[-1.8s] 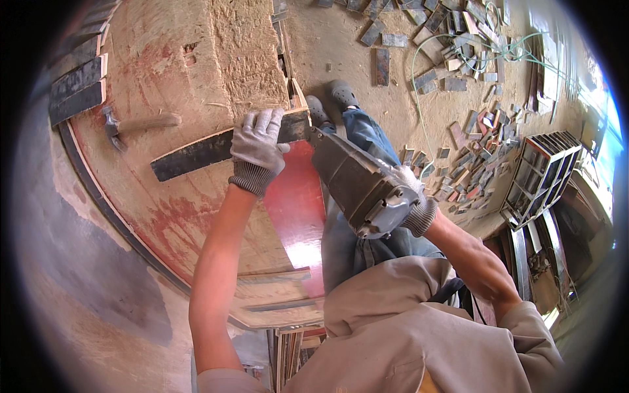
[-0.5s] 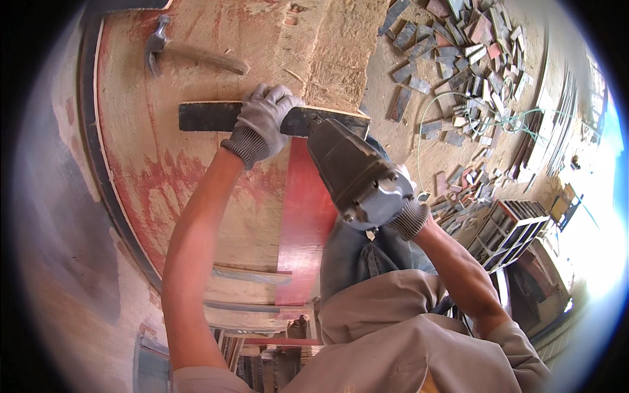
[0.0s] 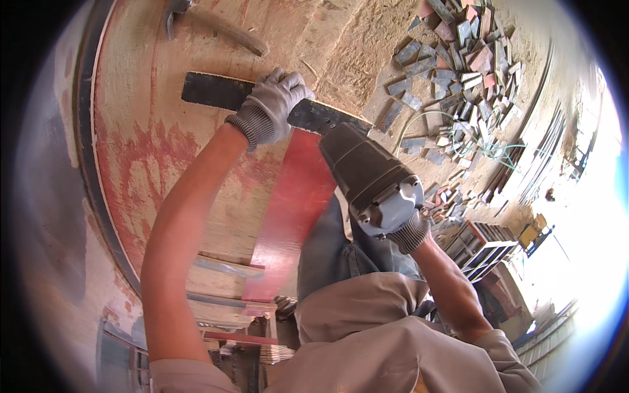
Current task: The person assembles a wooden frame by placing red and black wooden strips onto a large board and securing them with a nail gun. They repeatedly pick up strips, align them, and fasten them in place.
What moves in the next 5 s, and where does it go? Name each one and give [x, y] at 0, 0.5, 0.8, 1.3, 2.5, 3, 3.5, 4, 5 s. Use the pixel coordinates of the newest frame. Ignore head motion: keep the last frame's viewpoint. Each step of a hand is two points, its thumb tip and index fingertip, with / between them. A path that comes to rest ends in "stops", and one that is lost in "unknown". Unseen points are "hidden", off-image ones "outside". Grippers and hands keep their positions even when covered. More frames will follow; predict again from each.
pneumatic nail gun: [370, 177] [397, 164] [410, 165] [421, 159] [372, 251] [297, 288] [218, 319] [221, 324] [246, 327]
black wooden strip: [275, 103] [269, 100] [275, 101] [275, 100] [268, 136] [268, 136] hidden hidden hidden
black wooden strip with red end block: [224, 301] [224, 301] [224, 301] [224, 301] [224, 301] [213, 293] [257, 342] [293, 303] [262, 281]
black strip with mottled back: [228, 265] [228, 265] [228, 265] [228, 265] [228, 327] [223, 327] stops
left hand: [289, 122]/[305, 91] [285, 117]/[306, 90] [287, 116]/[309, 92] [297, 97]/[310, 82] [270, 315]/[266, 302] [262, 291]/[245, 298] [290, 354]/[284, 340] [294, 302]/[291, 296] [263, 286]/[257, 286]
right hand: [359, 216]/[360, 189] [386, 204]/[382, 180] [407, 210]/[399, 189] [411, 186]/[408, 170] [383, 258]/[389, 262] [317, 291]/[321, 292] [231, 319]/[233, 317] [230, 323]/[231, 323] [240, 327]/[240, 323]

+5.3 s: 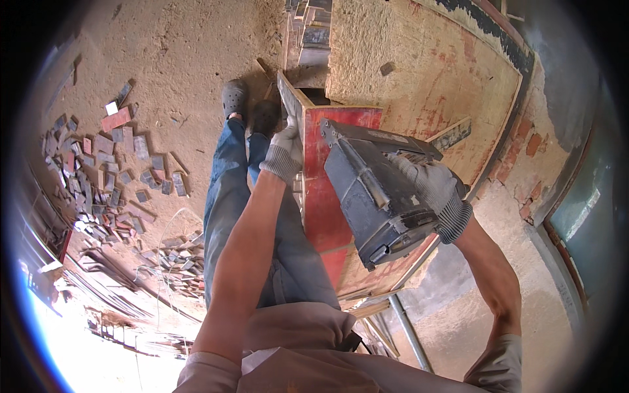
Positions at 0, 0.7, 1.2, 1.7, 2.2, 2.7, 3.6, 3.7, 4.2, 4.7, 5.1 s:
pneumatic nail gun: [378, 192] [366, 183] [371, 189] [368, 197] [366, 208] [383, 181] [375, 191] [372, 194] [374, 206] [392, 247] [374, 228]
black strip with mottled back: [444, 138] [444, 138] [444, 138] [444, 138] [444, 138] [444, 138] [444, 138] [444, 138] [444, 138] [435, 174] [428, 116]
left hand: [294, 118]/[307, 116] [297, 119]/[308, 115] [297, 120]/[308, 116] [295, 118]/[307, 115] [293, 119]/[306, 115] [293, 126]/[307, 123] [291, 122]/[308, 122] [291, 122]/[309, 122] [290, 124]/[301, 124] [364, 201]/[375, 172] [309, 138]/[330, 127]
right hand: [395, 193]/[390, 156] [376, 190]/[374, 147] [380, 192]/[377, 156] [373, 203]/[374, 164] [380, 208]/[380, 178] [344, 213]/[339, 215] [336, 219]/[340, 225] [333, 224]/[338, 227] [337, 231]/[340, 241] [375, 256]/[393, 250] [356, 238]/[377, 235]

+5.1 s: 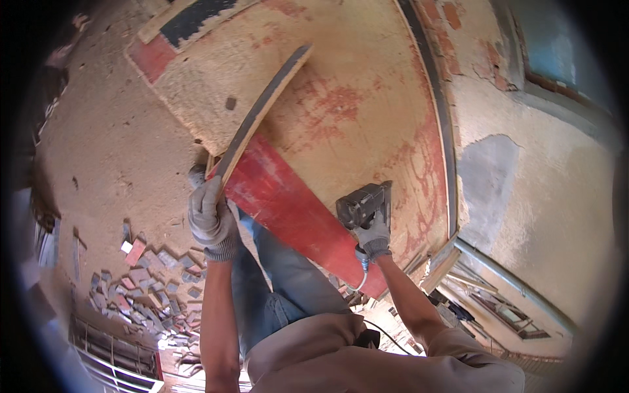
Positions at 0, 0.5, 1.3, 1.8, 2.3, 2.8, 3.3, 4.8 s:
pneumatic nail gun: [364, 206] [341, 217] stops
black strip with mottled back: [258, 116] [223, 135] [231, 148] [234, 148] [234, 146] [235, 150] [310, 150] [230, 146]
left hand: [224, 193]/[223, 179] [220, 193]/[203, 188] [236, 188]/[222, 183] [232, 188]/[220, 183] [233, 185]/[222, 183] [235, 184]/[222, 183] [227, 177]/[211, 177] [230, 189]/[217, 185]
right hand: [354, 225]/[374, 209] [275, 162]/[260, 124] [279, 155]/[255, 126] [276, 153]/[255, 126] [274, 147]/[256, 123] [289, 170]/[275, 136] [343, 154]/[334, 123] [280, 149]/[258, 126]

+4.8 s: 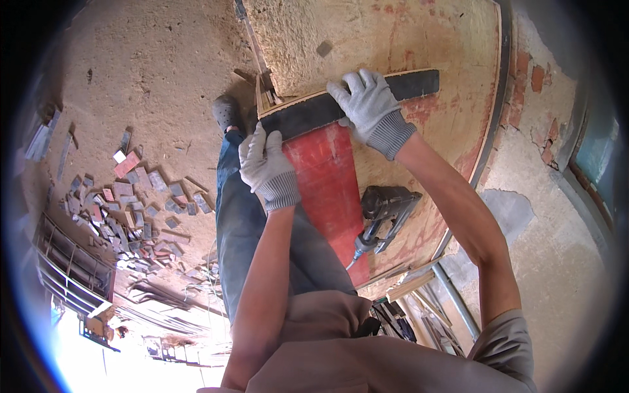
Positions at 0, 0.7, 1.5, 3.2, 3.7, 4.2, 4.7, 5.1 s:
pneumatic nail gun: [387, 208] [387, 208] [384, 199] [352, 179] [348, 184] [378, 185] [398, 163] [394, 173]
black strip with mottled back: [346, 101] [351, 99] [352, 98] [354, 99] [352, 99] [351, 99] [359, 95] [357, 97]
left hand: [275, 136]/[261, 127] [271, 133]/[258, 125] [275, 132]/[263, 125] [278, 142]/[270, 127] [270, 148]/[270, 132] [271, 121]/[262, 111] [274, 114]/[269, 106] [270, 113]/[266, 106]
right hand: [344, 118]/[333, 85] [368, 157]/[401, 122] [365, 236]/[366, 228] [330, 216]/[332, 198] [329, 225]/[333, 202] [344, 212]/[348, 216] [360, 186]/[366, 191] [363, 195]/[368, 205]

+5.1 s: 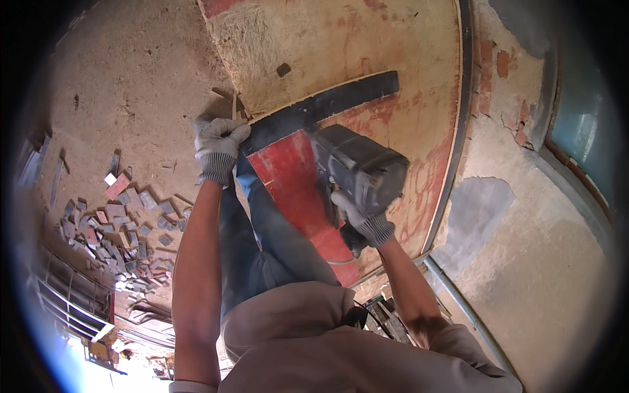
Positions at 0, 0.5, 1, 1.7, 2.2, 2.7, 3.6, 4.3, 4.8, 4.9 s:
pneumatic nail gun: [359, 172] [351, 158] [347, 172] [330, 180] [312, 278] [327, 299] hidden hidden hidden hidden
claw hammer with wooden handle: hidden hidden hidden hidden hidden [393, 271] [406, 268] [291, 134] [265, 175] [256, 168]
long red board: [300, 196] [300, 196] [300, 196] [300, 196] [310, 218] [294, 217] [285, 205] [310, 195] [319, 198] [320, 203]
black wooden strip: hidden hidden hidden hidden hidden [366, 272] [378, 283] hidden hidden hidden
black strip with mottled back: [320, 106] [319, 106] [318, 106] [317, 106] [310, 94] [312, 63] [314, 89] stops
left hand: [245, 129]/[240, 123] [244, 127]/[241, 124] [247, 127]/[242, 124] [244, 123]/[240, 123] [220, 112]/[222, 111] [248, 162]/[238, 150] [287, 201]/[271, 196] [275, 182]/[267, 182] stops
right hand: [333, 195]/[339, 204] [321, 194]/[322, 193] [321, 202]/[325, 198] [307, 209]/[305, 194] [309, 299]/[313, 288] [323, 308]/[321, 309] [397, 277]/[400, 274] [300, 158]/[305, 144] [281, 194]/[282, 173] [276, 185]/[280, 168]

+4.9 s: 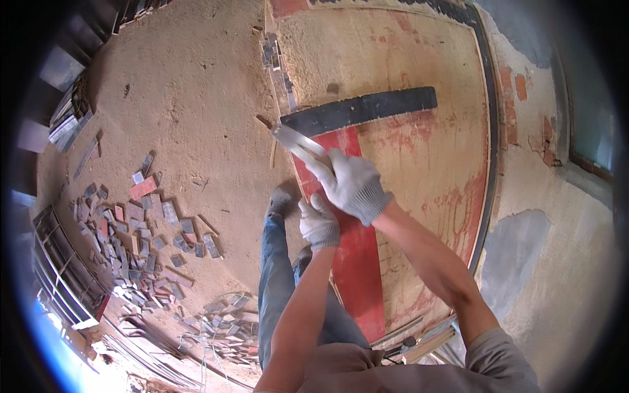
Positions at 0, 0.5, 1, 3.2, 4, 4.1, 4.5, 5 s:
claw hammer with wooden handle: [300, 145] [302, 131] hidden [407, 360] hidden hidden hidden hidden
long red board: [354, 236] [329, 250] [341, 279] [535, 194] stops
black wooden strip: hidden hidden [405, 336] [484, 313] hidden hidden hidden hidden
black strip with mottled back: [359, 108] [364, 105] [462, 233] [507, 72] [507, 72] [507, 72] hidden hidden
left hand: [316, 194]/[303, 198] [304, 192]/[293, 189] [327, 241]/[320, 234] [363, 271]/[357, 267] [120, 154]/[127, 159] [107, 134]/[111, 141] [85, 85]/[87, 92] [91, 22]/[90, 30]
right hand: [316, 175]/[323, 160] [296, 166]/[307, 170] [376, 346]/[374, 346] [456, 340]/[453, 338] [229, 26]/[233, 31] outside outside outside

